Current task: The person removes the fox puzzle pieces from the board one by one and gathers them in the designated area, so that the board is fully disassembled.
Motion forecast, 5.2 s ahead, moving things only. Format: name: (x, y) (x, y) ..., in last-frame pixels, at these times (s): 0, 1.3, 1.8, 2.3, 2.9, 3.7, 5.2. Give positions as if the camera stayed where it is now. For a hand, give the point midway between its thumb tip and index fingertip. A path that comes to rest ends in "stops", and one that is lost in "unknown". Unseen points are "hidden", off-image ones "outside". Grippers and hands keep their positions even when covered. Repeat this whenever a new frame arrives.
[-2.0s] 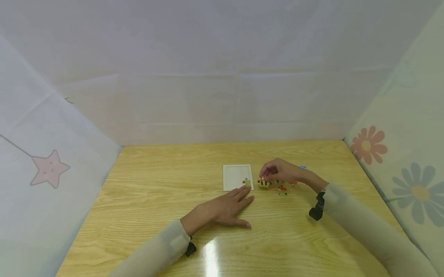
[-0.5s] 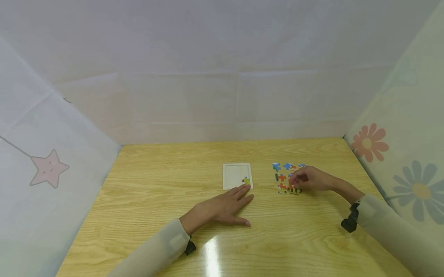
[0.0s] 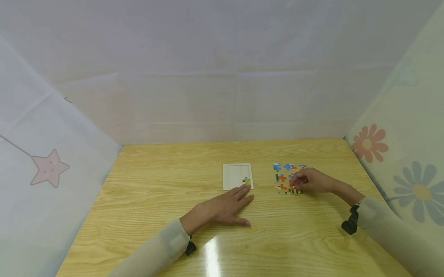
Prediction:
right hand: (288, 187) (287, 186) (286, 184) (271, 180) (251, 176) (242, 180) (241, 179)

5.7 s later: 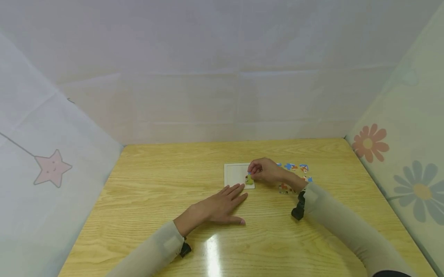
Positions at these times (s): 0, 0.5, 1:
green corner puzzle piece: (250, 179) (259, 180) (271, 182)
right hand: (244, 176) (254, 176) (265, 178)

